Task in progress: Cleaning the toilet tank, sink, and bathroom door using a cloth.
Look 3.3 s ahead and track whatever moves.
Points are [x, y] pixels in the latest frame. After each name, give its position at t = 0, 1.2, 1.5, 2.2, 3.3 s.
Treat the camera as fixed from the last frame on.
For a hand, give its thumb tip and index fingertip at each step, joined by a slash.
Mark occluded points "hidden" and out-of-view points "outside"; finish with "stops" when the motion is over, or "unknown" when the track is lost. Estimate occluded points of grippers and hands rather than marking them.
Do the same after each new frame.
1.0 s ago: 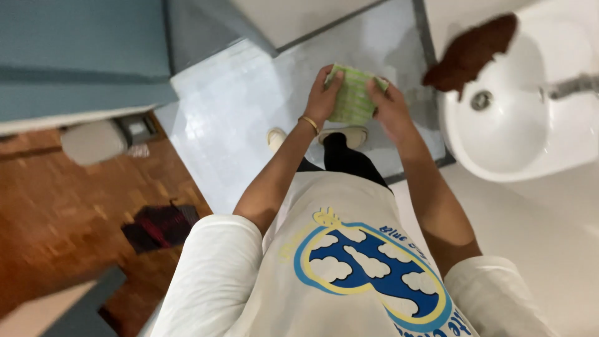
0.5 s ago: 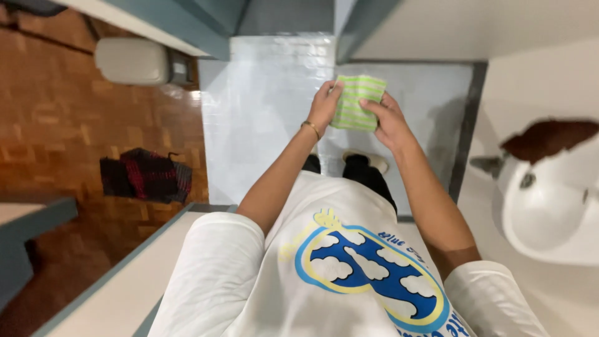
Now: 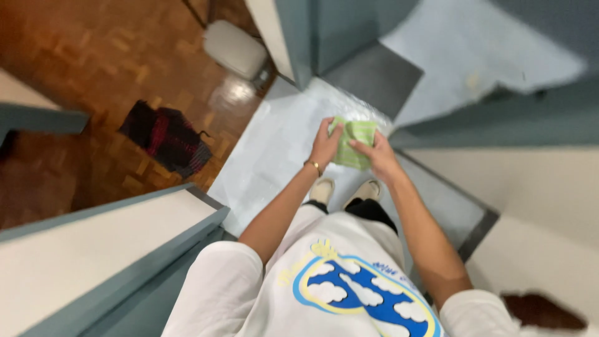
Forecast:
green striped cloth: [354, 143] [334, 90] [349, 74] [389, 86] [454, 91]
left hand: [343, 125]/[338, 119] [311, 71]/[309, 70] [332, 45]/[324, 52] [388, 53]/[390, 53] [463, 63]/[461, 67]
right hand: [350, 144]/[358, 132] [332, 85]/[335, 82] [346, 68]/[351, 64] [397, 83]/[392, 86] [467, 94]/[472, 95]

